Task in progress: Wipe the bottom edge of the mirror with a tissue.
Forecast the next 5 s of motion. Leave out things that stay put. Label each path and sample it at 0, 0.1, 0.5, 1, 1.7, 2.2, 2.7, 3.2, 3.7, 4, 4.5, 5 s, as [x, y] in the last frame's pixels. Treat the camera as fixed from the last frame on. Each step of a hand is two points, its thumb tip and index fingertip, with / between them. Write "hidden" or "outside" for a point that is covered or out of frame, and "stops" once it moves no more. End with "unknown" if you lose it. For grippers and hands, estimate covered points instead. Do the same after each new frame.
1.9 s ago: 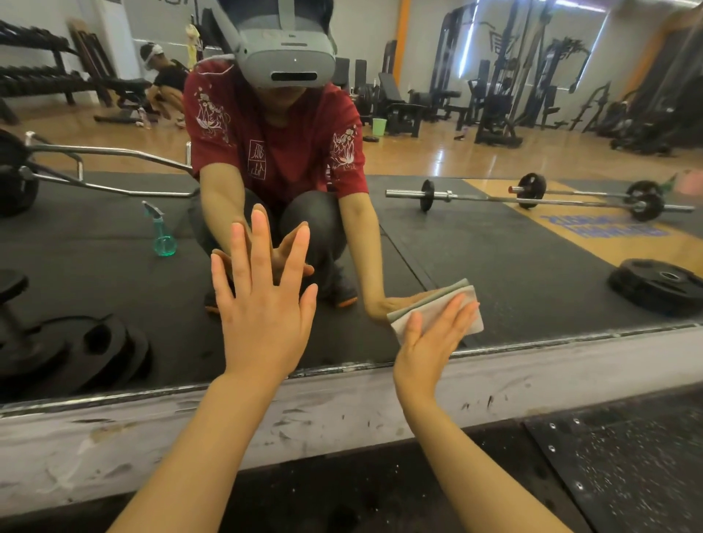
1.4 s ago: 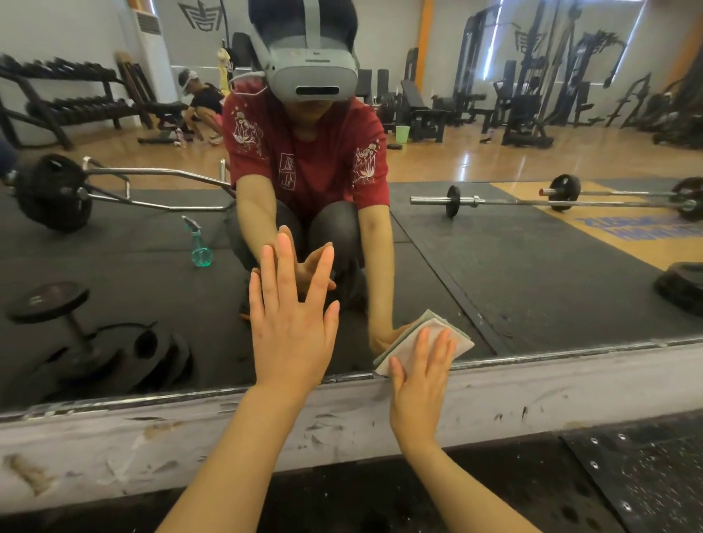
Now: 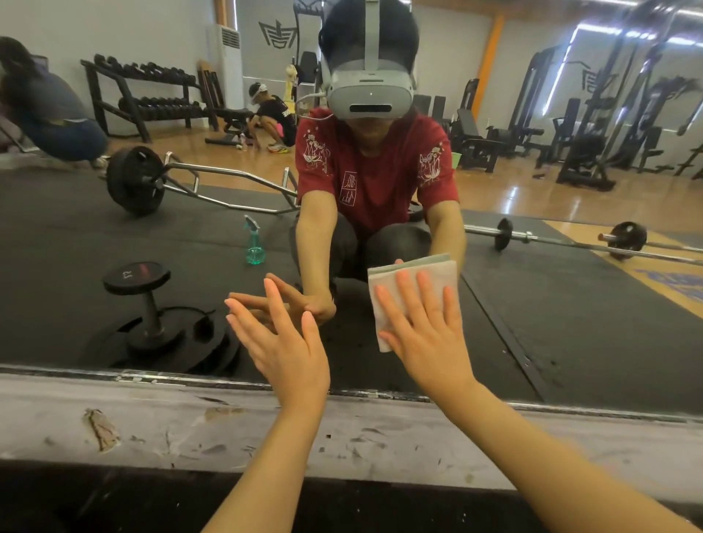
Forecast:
folded white tissue: [414, 301] [415, 299] [406, 314] [417, 290] [395, 249] [379, 267] [354, 324] [337, 281] [303, 272] [302, 328] [377, 339] [270, 328]
left hand: [307, 314]/[265, 278] [308, 315]/[265, 279] [306, 315]/[265, 279] [305, 314]/[266, 280] [305, 316]/[268, 280] [304, 316]/[271, 279] [269, 326]/[231, 296] [202, 329]/[158, 320] [202, 330]/[157, 321] [203, 331]/[159, 322] [205, 331]/[159, 320] [198, 334]/[159, 317]
right hand: [386, 326]/[383, 282] [389, 324]/[382, 279] [379, 337]/[377, 295] [380, 311]/[386, 265] [357, 268]/[364, 214] [350, 292]/[342, 243] [332, 347]/[319, 308] [317, 298]/[302, 261] [282, 289]/[265, 250] [303, 349]/[261, 321] [381, 355]/[339, 328] [273, 349]/[223, 315]

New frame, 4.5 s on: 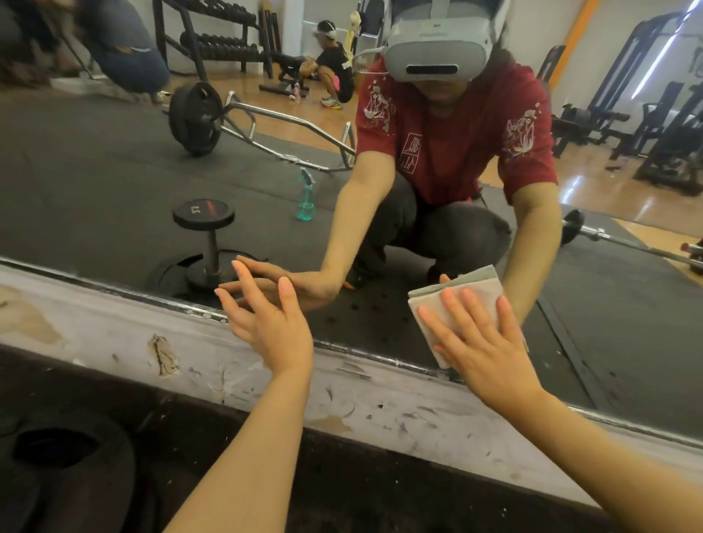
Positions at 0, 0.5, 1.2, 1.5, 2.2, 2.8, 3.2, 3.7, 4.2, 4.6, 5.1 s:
folded white tissue: [465, 320] [351, 288] [348, 288] [356, 289] [302, 247] [320, 205] [303, 234] [267, 275] [249, 288] [286, 156] [170, 219]
left hand: [282, 279]/[237, 260] [275, 282]/[238, 257] [336, 302]/[311, 274] [368, 306]/[314, 269] [335, 250]/[282, 213] [359, 230]/[338, 170] [343, 252]/[305, 202] [289, 254]/[238, 245] [259, 267]/[218, 264] [342, 177]/[289, 121] [183, 188]/[137, 187]
right hand: [458, 337]/[429, 301] [348, 311]/[307, 266] [393, 299]/[389, 248] [399, 302]/[430, 248] [416, 317]/[442, 257] [417, 317]/[441, 259] [418, 314]/[441, 255] [417, 313]/[440, 255] [421, 314]/[443, 255] [419, 314]/[442, 255] [389, 322]/[411, 250]

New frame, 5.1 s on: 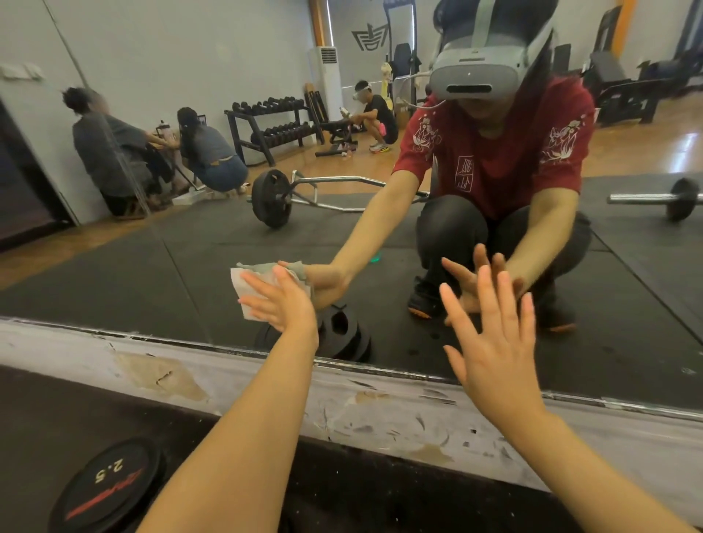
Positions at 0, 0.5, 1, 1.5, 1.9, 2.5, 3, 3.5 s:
folded white tissue: [267, 291] [273, 295] [242, 263] [226, 309] [241, 216] [231, 328] [243, 323] [143, 342]
left hand: [272, 267]/[243, 274] [281, 288]/[250, 282] [255, 257]/[220, 243] [225, 294]/[203, 296] [263, 218]/[235, 191] [225, 315]/[205, 318] [233, 318]/[218, 311] [135, 338]/[130, 313]
right hand: [454, 345]/[453, 279] [355, 337]/[325, 287] [363, 337]/[331, 284] [362, 336]/[331, 283] [364, 336]/[332, 284] [359, 332]/[331, 284] [340, 355]/[312, 303] [254, 362]/[245, 324]

